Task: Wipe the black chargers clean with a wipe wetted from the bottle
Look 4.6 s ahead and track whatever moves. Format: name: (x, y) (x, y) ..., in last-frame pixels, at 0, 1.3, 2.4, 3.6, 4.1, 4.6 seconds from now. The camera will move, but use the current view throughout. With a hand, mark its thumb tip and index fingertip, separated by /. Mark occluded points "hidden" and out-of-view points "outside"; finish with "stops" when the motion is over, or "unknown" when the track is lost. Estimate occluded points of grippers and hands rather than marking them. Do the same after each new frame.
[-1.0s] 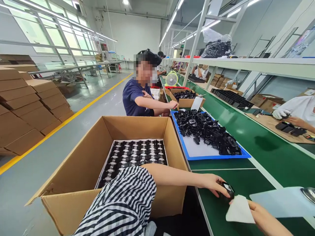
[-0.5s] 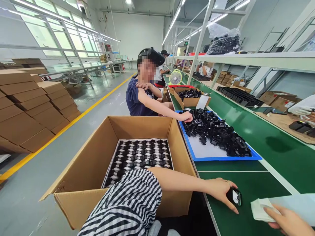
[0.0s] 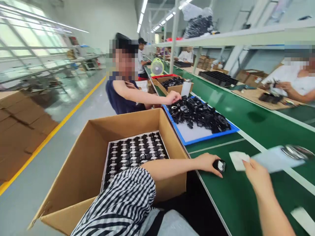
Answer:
black charger: (220, 166) (219, 165) (219, 165) (220, 160) stops
left hand: (222, 176)/(221, 160) (192, 127)/(197, 122) (219, 158)/(225, 158) (217, 164)/(217, 158) (215, 165)/(215, 157) (214, 164)/(214, 159)

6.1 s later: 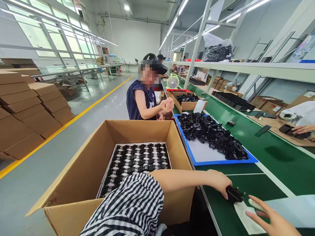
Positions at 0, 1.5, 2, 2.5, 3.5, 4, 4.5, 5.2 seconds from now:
black charger: (234, 195) (234, 196) (234, 196) (230, 194) (232, 183) (237, 183) stops
black charger: (231, 124) (231, 124) (231, 124) (231, 124) outside (243, 202) (239, 198) (223, 186)
white folded wipe: (249, 218) (249, 218) (249, 218) (249, 218) (249, 218) (249, 218) (249, 218) (233, 185)
left hand: (231, 201)/(229, 189) (234, 207)/(234, 195) (233, 206)/(234, 195) (234, 205)/(235, 194) (229, 189)/(230, 179) unknown

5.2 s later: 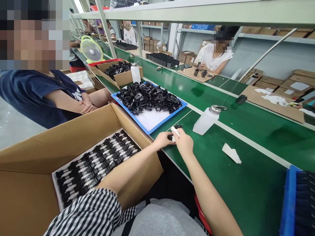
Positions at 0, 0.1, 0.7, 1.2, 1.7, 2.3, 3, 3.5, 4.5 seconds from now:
black charger: (171, 137) (169, 136) (172, 139) (175, 140) (175, 140) (176, 136) (175, 138) stops
white folded wipe: (175, 133) (170, 133) (174, 138) (200, 142) stops
left hand: (175, 143)/(172, 138) (173, 142)/(171, 139) (175, 144)/(173, 138) (150, 122)/(152, 117) (149, 111)/(149, 108) (171, 141)/(173, 133) (175, 143)/(174, 134) (172, 147)/(173, 139) (178, 147)/(175, 137)
right hand: (173, 132)/(175, 133) (170, 132)/(172, 134) (177, 134)/(179, 136) (201, 134)/(211, 130) (207, 136)/(208, 131) (182, 137)/(180, 134) (175, 140)/(173, 136) (177, 141)/(175, 139) (177, 140)/(175, 137)

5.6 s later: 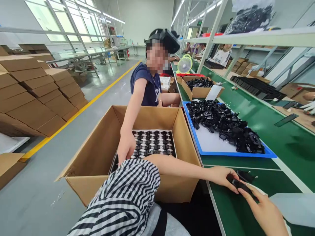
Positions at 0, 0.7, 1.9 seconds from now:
left hand: (241, 193)/(238, 182) (241, 195)/(238, 182) (230, 190)/(234, 183)
right hand: (239, 186)/(236, 181) (245, 188)/(241, 182) (240, 187)/(233, 180)

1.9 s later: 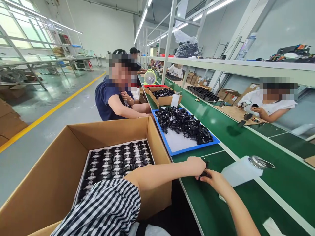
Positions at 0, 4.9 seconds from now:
black charger: (204, 174) (192, 179)
right hand: (201, 175)/(197, 171) outside

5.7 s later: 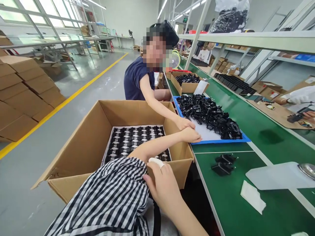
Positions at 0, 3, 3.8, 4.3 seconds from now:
black charger: (226, 159) (222, 152) (245, 155) (240, 169)
black charger: (222, 168) (218, 158) (235, 156) (229, 172)
left hand: (201, 137)/(194, 137) (195, 125)/(191, 126) (215, 152)/(211, 157) (229, 160)/(226, 165)
right hand: (144, 176)/(144, 167) (214, 162)/(220, 161) (226, 160)/(236, 158) (208, 171)/(222, 161)

